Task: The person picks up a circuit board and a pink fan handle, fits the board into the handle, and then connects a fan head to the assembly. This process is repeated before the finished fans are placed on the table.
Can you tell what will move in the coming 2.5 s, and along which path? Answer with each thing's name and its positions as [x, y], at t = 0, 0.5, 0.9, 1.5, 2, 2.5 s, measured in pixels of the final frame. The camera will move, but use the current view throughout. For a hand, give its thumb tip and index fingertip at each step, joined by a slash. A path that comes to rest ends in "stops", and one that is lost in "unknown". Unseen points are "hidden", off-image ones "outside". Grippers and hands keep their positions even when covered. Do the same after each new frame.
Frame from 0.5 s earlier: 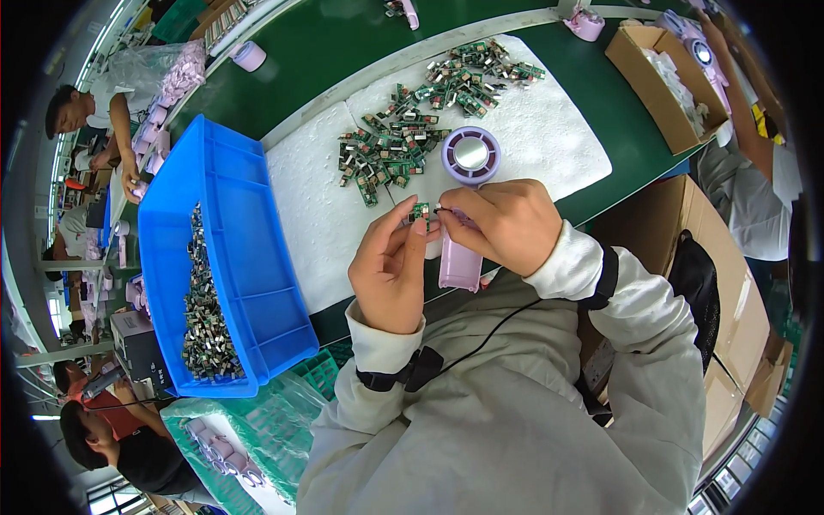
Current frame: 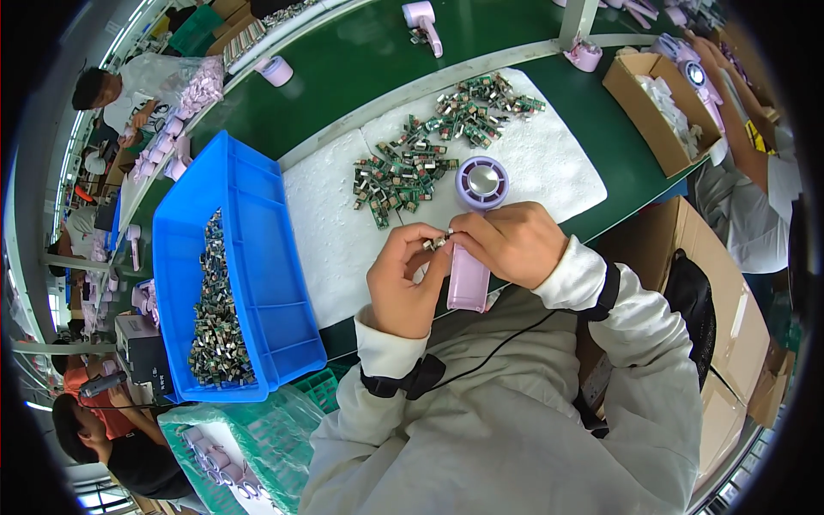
small green circuit board: [435, 242] [432, 247] [435, 229] [447, 252] [446, 268] [438, 257]
pink handheld fan body with purple head: [475, 232] [474, 235] [481, 238] [481, 250] [475, 259] [467, 255]
left hand: [442, 251]/[438, 229] [443, 251]/[433, 230] [440, 247]/[433, 215] [438, 268]/[439, 241] [439, 287]/[441, 260] [434, 276]/[432, 251]
right hand: [464, 245]/[466, 228] [468, 249]/[466, 236] [469, 245]/[469, 232] [470, 255]/[467, 241] [468, 268]/[461, 254] [466, 274]/[453, 264]

